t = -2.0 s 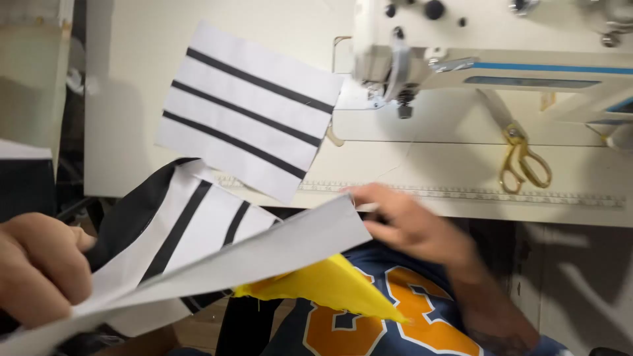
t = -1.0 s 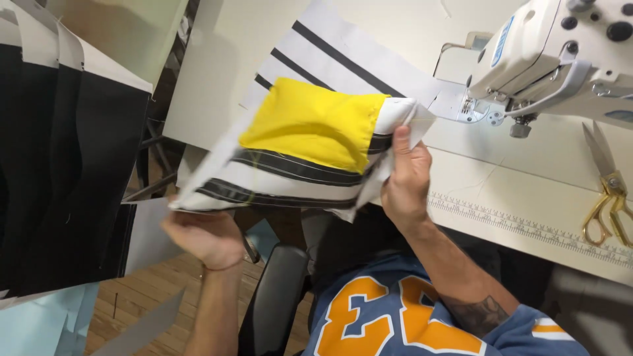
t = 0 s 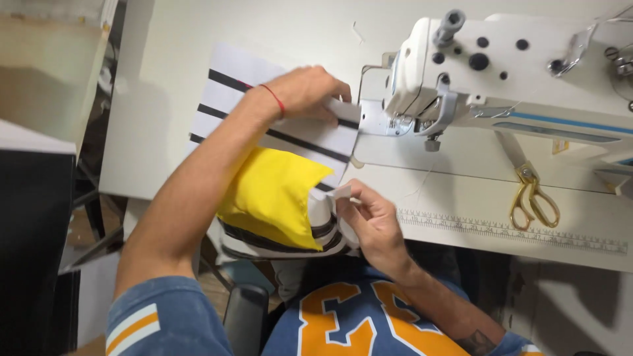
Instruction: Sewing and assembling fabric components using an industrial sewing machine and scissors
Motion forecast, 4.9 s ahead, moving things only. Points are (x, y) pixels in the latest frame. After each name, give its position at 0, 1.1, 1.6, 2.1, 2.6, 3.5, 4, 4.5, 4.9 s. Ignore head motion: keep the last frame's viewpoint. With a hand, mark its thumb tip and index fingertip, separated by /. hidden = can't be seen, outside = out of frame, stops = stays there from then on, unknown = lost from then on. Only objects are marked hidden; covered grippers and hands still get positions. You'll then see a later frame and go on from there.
striped fabric pocket with yellow flap: (282, 208) (286, 291) (290, 207) (303, 181) (303, 183) (293, 182) (291, 182) (290, 185) (285, 185)
white fabric panel with three black stripes: (282, 129) hidden (245, 124) (273, 109) (281, 111) (277, 111) stops
left hand: (335, 122)/(344, 107) (276, 241)/(277, 227) (379, 138)/(349, 136) (380, 128)/(370, 122) (384, 131)/(378, 131) (381, 136)/(375, 131) (378, 138)/(373, 133) (378, 139)/(372, 132) (377, 153)/(375, 149)
right hand: (339, 201)/(330, 205) (333, 252)/(329, 234) (349, 190)/(366, 201) (371, 178)/(387, 147) (373, 177)/(388, 164) (402, 134)/(410, 133) (411, 140)/(421, 127) (400, 145)/(412, 134) (386, 155)/(386, 145)

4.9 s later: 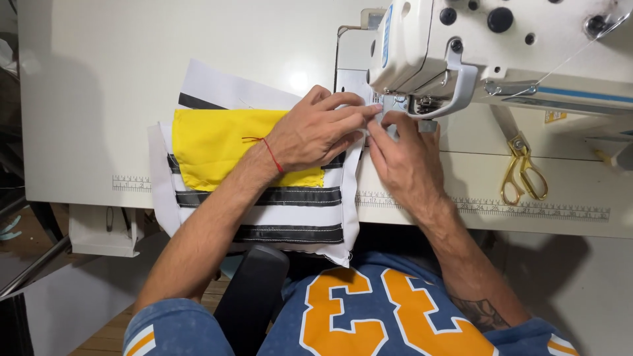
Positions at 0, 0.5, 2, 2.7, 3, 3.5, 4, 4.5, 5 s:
striped fabric pocket with yellow flap: (257, 180) (256, 171) (268, 176) (273, 169) (272, 167) (276, 163) stops
white fabric panel with three black stripes: (232, 92) (218, 86) (226, 87) (234, 85) (238, 82) (241, 77) stops
left hand: (362, 135)/(359, 130) (350, 111)/(341, 106) (337, 115)/(332, 118) (354, 100)/(341, 106) (357, 103)/(345, 108) (359, 94)/(347, 99) (361, 83)/(352, 90) (360, 88)/(348, 90) (369, 124)/(345, 119)
right hand: (371, 136)/(370, 123) (368, 134)/(376, 120) (354, 178)/(358, 177) (360, 169)/(368, 143) (350, 179)/(365, 144) (350, 169)/(365, 133) (358, 161)/(370, 125) (363, 164)/(371, 126) (363, 163)/(371, 124)

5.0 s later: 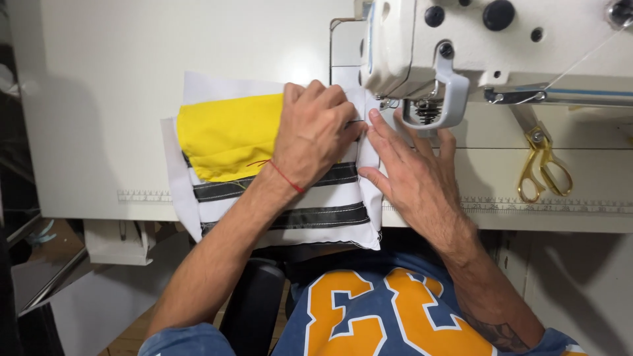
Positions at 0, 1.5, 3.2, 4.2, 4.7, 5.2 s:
left hand: (367, 127)/(342, 122) (357, 152)/(372, 127) (349, 153)/(371, 131) (358, 150)/(373, 130) (359, 157)/(381, 126) (357, 154)/(382, 127)
right hand: (363, 169)/(370, 127) (397, 107)/(410, 104) unknown

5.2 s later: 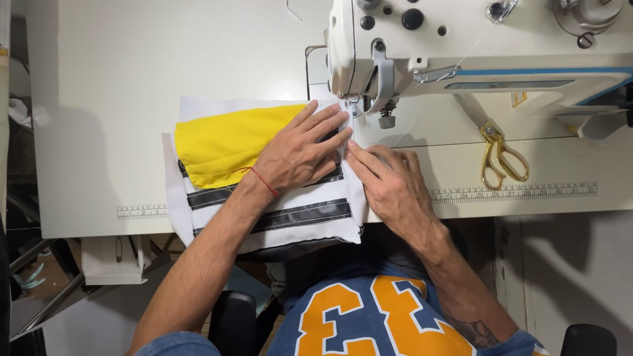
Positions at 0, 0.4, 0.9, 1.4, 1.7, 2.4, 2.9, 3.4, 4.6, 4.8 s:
striped fabric pocket with yellow flap: (265, 176) (264, 176) (260, 172) (263, 176) (263, 172) (262, 165) (260, 155) (262, 146) (255, 136) (255, 130)
white fabric panel with three black stripes: (228, 105) (222, 108) (218, 101) (223, 105) (224, 101) (224, 94) (222, 85) (222, 70) (210, 59) (210, 54)
left hand: (335, 156)/(355, 130) (334, 155)/(351, 129) (331, 163)/(347, 133) (334, 156)/(353, 129) (331, 156)/(349, 138) (331, 148)/(347, 134) (333, 137)/(342, 127) (332, 124)/(341, 115) (337, 195)/(352, 165) (332, 192)/(344, 165)
right hand: (363, 174)/(346, 153) (442, 158)/(441, 144) (531, 154)/(536, 141) (363, 168)/(356, 156) (353, 176)/(344, 166) (361, 173)/(346, 158) (361, 165)/(345, 148) (359, 158)/(345, 140) (359, 162)/(354, 131) (363, 168)/(356, 132)

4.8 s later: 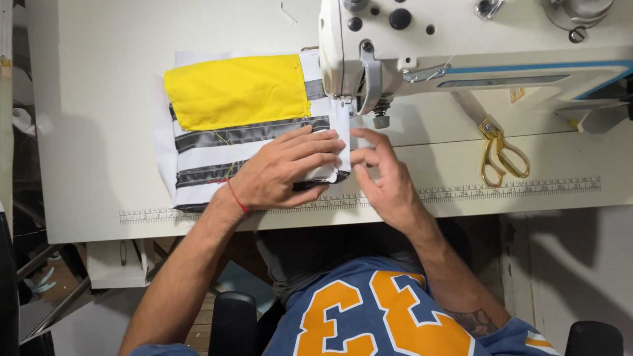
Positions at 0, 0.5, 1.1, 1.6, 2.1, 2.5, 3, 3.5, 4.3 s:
striped fabric pocket with yellow flap: (252, 131) (258, 122) (255, 119) (253, 122) (253, 122) (254, 119) (257, 119) (257, 116) (252, 117)
left hand: (330, 191)/(342, 163) (326, 194)/(336, 180) (334, 189)/(335, 181) (330, 196)/(341, 183) (338, 191)/(335, 186) (339, 193)/(339, 188) (343, 190)/(340, 188) (340, 189)/(340, 187) (342, 177)/(344, 177)
right hand: (361, 166)/(354, 130) (353, 197)/(346, 188) (345, 208)/(347, 201) (343, 209)/(344, 199) (342, 209)/(344, 201) (344, 208)/(343, 198) (347, 206)/(347, 199) (345, 204)/(347, 197) (349, 194)/(346, 184)

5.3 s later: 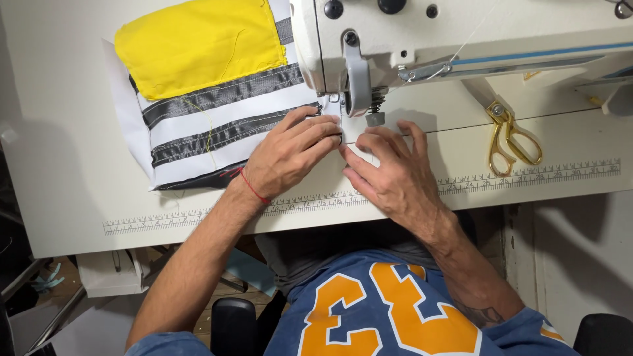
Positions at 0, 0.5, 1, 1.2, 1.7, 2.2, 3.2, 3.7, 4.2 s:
striped fabric pocket with yellow flap: (223, 94) (223, 91) (222, 88) (220, 85) (220, 78) (216, 68) (217, 60) stops
left hand: (340, 145)/(338, 141) (336, 145)/(337, 142) (338, 142)/(337, 136) (336, 137)/(336, 131) (331, 124)/(331, 119) (329, 115)/(328, 111) (328, 121)/(327, 117) (323, 114)/(328, 111) (335, 105)/(334, 103)
right hand: (347, 167)/(347, 150) (351, 164)/(348, 147) (352, 160)/(348, 142) (351, 154)/(347, 136) (353, 142)/(347, 125) (356, 135)/(353, 125) (355, 133)/(362, 132) stops

